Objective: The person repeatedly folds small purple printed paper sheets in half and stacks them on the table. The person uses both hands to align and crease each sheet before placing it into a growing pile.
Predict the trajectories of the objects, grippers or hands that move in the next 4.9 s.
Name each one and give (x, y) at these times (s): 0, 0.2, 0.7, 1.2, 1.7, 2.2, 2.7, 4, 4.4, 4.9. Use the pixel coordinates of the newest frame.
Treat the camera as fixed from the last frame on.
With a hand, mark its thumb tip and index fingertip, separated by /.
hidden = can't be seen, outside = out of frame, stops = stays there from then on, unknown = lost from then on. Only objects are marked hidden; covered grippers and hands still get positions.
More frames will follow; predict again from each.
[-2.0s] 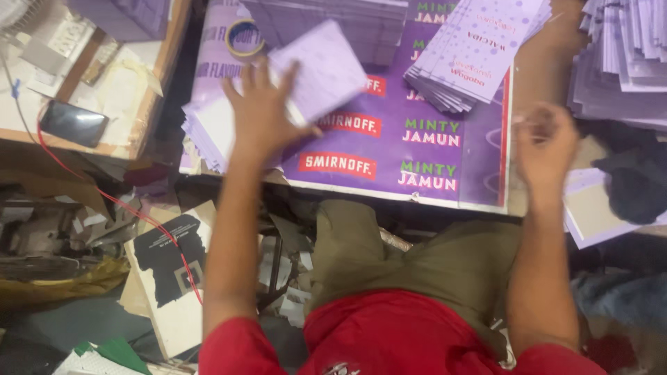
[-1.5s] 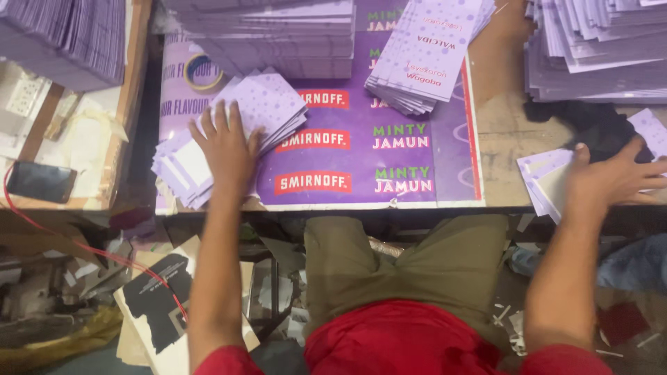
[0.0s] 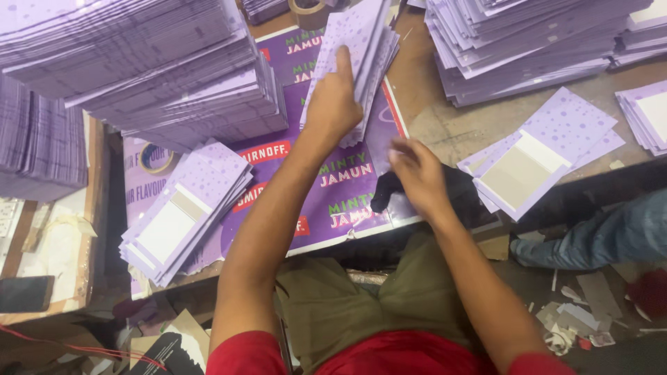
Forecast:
purple dotted printed paper sheet: (346, 57) (337, 52) (300, 106) (297, 199) (299, 201) (280, 207) (284, 239) (294, 215) (297, 219) (283, 223)
black cloth: (427, 190) (435, 188) (419, 183) (313, 200) (322, 208) (322, 308) (363, 240) (477, 153) stops
left hand: (349, 99)/(339, 43) (328, 93)/(313, 44) (270, 172)/(272, 164) (298, 245)/(289, 236) (314, 160)/(304, 154) (288, 166)/(286, 155) (248, 253)/(259, 246) (255, 259)/(250, 247) (302, 233)/(284, 214) (335, 230)/(314, 192)
right hand: (389, 152)/(395, 136) (352, 97)/(359, 84) (404, 195)/(424, 167) (324, 214)/(312, 189) (293, 219)/(296, 208) (331, 313)/(337, 306) (372, 244)/(378, 237) (342, 199)/(345, 176) (339, 202)/(348, 179) (325, 194)/(345, 173)

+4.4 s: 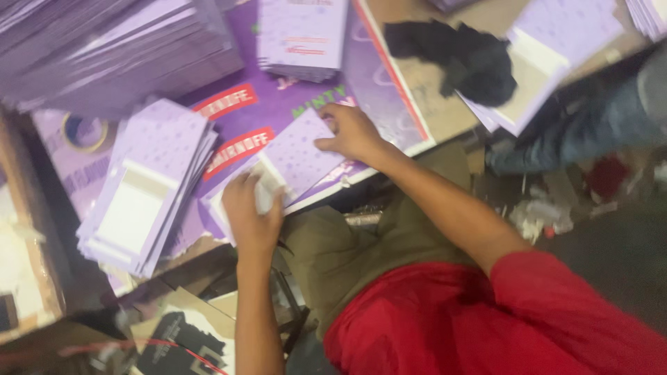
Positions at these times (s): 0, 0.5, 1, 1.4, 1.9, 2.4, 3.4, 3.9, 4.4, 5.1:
purple dotted printed paper sheet: (276, 175) (276, 179) (271, 178) (273, 179) (273, 176) (270, 177) (279, 176) (285, 155) (282, 156) (283, 163)
left hand: (283, 189)/(256, 172) (319, 177)/(284, 139) (322, 178)/(275, 136) (324, 179)/(276, 136) (322, 178)/(276, 136) (323, 179)/(285, 137) (307, 172)/(282, 139) (304, 176)/(272, 149) (300, 175)/(263, 147) (241, 189)/(223, 180)
right hand: (315, 145)/(319, 115) (296, 139)/(313, 110) (300, 133)/(304, 102) (292, 129)/(302, 110) (327, 168)/(337, 152) (303, 146)/(317, 123) (330, 155)/(336, 142) (327, 136)/(331, 118) (310, 145)/(304, 114) (283, 145)/(288, 139)

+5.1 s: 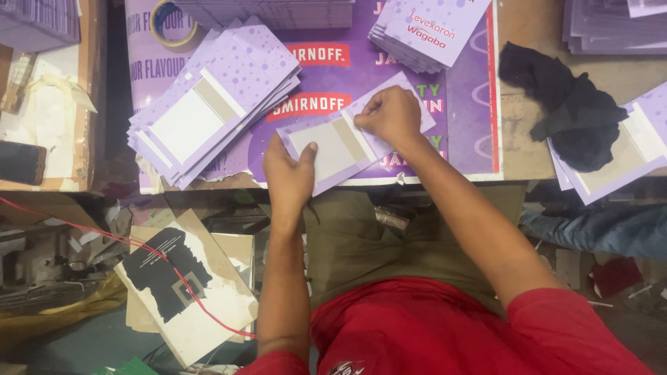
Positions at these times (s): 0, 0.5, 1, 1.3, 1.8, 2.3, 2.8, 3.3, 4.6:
purple dotted printed paper sheet: (356, 135) (352, 133) (350, 131) (344, 137) (348, 134) (348, 128) (325, 126) (215, 92) (208, 115)
black cloth: (566, 106) (566, 106) (566, 106) (566, 106) (566, 106) (566, 106) (566, 106) (588, 91) (586, 111)
left hand: (313, 143)/(298, 126) (302, 140)/(293, 124) (293, 148)/(290, 144) (287, 143)/(285, 138) (296, 132)/(293, 118) (299, 132)/(293, 122) (262, 137)/(237, 123) (154, 128)/(105, 124) (424, 232)/(423, 245)
right hand: (359, 118)/(366, 115) (354, 109)/(371, 109) (350, 108)/(372, 107) (364, 142)/(374, 133) (364, 136)/(377, 133) (347, 107)/(375, 106) (362, 94)/(374, 101) (568, 96)/(613, 62) (401, 234)/(402, 222)

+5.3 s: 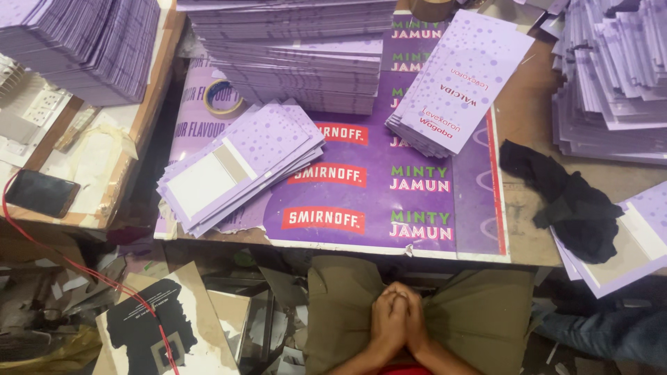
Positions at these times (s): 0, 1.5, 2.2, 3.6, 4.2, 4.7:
purple dotted printed paper sheet: (466, 83) (466, 83) (466, 83) (493, 81) (500, 88) (491, 77)
left hand: (401, 298)/(407, 303) (381, 252)/(375, 231) (375, 298)/(368, 293) (470, 146)/(470, 93) (441, 128)/(453, 92) (443, 124)/(437, 76)
right hand: (394, 296)/(388, 299) (390, 250)/(395, 249) (391, 334)/(391, 319) (529, 193)/(561, 175) stops

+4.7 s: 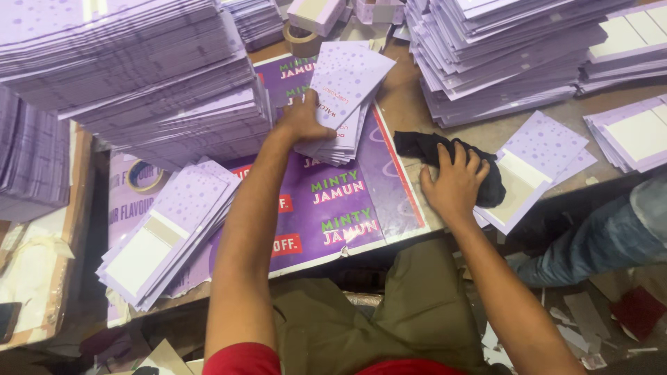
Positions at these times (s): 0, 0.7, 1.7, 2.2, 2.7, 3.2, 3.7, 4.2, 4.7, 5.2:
purple dotted printed paper sheet: (344, 89) (314, 71) (312, 100) (355, 227) (338, 227) (321, 229) (310, 234) (305, 238) (304, 253) (288, 244)
black cloth: (456, 165) (460, 167) (456, 158) (380, 210) (447, 203) (423, 240) (344, 209) (401, 214) (344, 215) (449, 194)
left hand: (332, 137)/(315, 100) (300, 124)/(302, 94) (291, 170)/(283, 154) (329, 212)/(298, 175) (339, 250)/(366, 185) (317, 249)/(319, 196) (306, 281)/(293, 214) (288, 250)/(284, 246) (310, 279)/(309, 274) (262, 250)/(260, 232)
right hand: (425, 169)/(442, 146) (427, 170)/(444, 147) (464, 158)/(468, 149) (371, 223)/(375, 195) (466, 197)/(460, 178) (422, 256)/(427, 226) (343, 218)/(354, 197) (388, 220)/(398, 202) (354, 222)/(344, 214) (368, 215)/(379, 182)

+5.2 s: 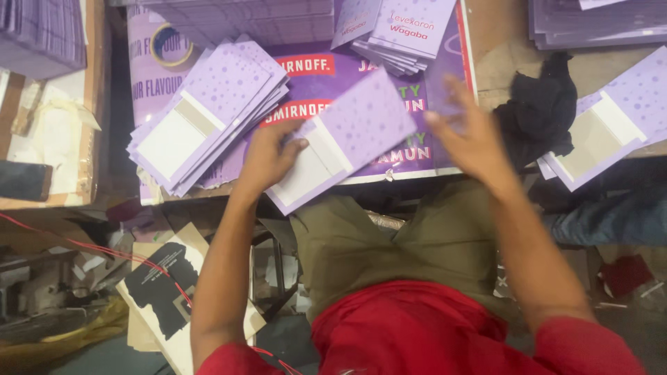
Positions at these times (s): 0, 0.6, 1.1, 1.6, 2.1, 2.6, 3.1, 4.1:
purple dotted printed paper sheet: (336, 142) (338, 148) (333, 148) (327, 157) (309, 154) (287, 111) (201, 106) (201, 106)
purple dotted printed paper sheet: (356, 21) (356, 21) (356, 21) (356, 21) (356, 21) (356, 21) (356, 21) (378, 92)
left hand: (303, 143)/(301, 123) (379, 158)/(359, 117) (366, 144)/(353, 113) (341, 145)/(329, 123) (344, 152)/(323, 123) (309, 161)/(274, 92) (326, 95)/(316, 67) (317, 135)/(322, 127)
right hand: (431, 122)/(450, 85) (377, 122)/(392, 103) (387, 157)/(399, 146) (368, 153)/(377, 138) (350, 177)/(348, 154) (386, 139)/(387, 119) (434, 79)/(453, 54) (449, 124)/(417, 110)

